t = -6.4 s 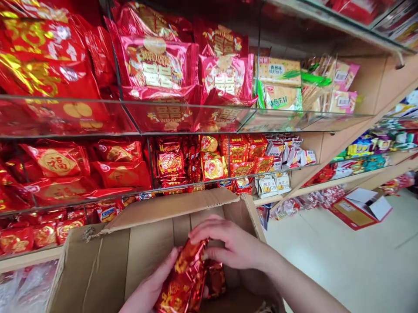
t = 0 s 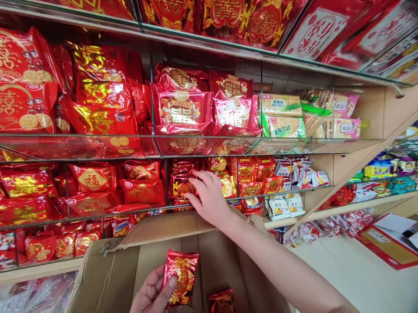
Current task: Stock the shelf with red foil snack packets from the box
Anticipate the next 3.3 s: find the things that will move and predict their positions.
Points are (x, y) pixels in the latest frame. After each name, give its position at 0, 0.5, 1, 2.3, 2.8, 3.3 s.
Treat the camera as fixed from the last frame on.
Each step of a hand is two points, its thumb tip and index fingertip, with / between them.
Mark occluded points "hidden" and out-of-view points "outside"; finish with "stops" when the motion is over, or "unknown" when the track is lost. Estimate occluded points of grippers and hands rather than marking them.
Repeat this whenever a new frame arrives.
red and gold foil snack packet: hidden (195, 261) (187, 260) hidden hidden (209, 269)
right hand: (187, 200)/(188, 187) (203, 243)/(203, 252) (198, 256)/(198, 241) (207, 290)/(207, 282) (208, 302)/(208, 302) (219, 248)/(221, 267)

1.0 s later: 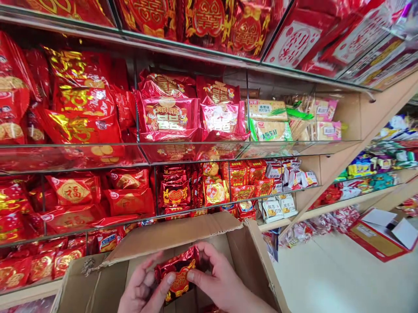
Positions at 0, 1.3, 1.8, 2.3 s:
red and gold foil snack packet: (178, 274) hidden hidden (202, 282)
left hand: (171, 273)/(160, 253) (175, 259)/(185, 245) unknown
right hand: (190, 269)/(190, 252) (202, 304)/(203, 295) outside (212, 259)/(215, 279)

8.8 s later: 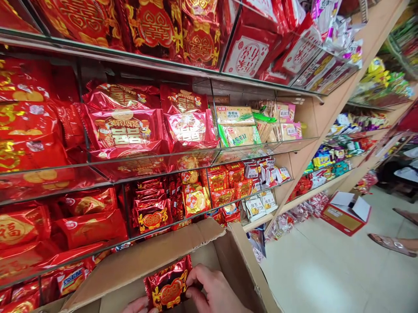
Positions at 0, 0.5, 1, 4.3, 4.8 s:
red and gold foil snack packet: (169, 286) (168, 283) (154, 221) stops
right hand: (194, 296)/(186, 292) (192, 292)/(185, 289) (170, 229)/(170, 225) (159, 292)/(157, 292) unknown

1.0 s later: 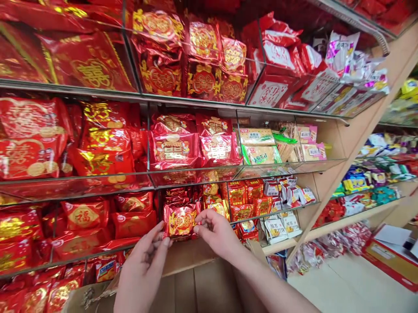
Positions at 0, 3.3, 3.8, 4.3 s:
right hand: (196, 229)/(196, 226) (186, 284)/(183, 284) unknown

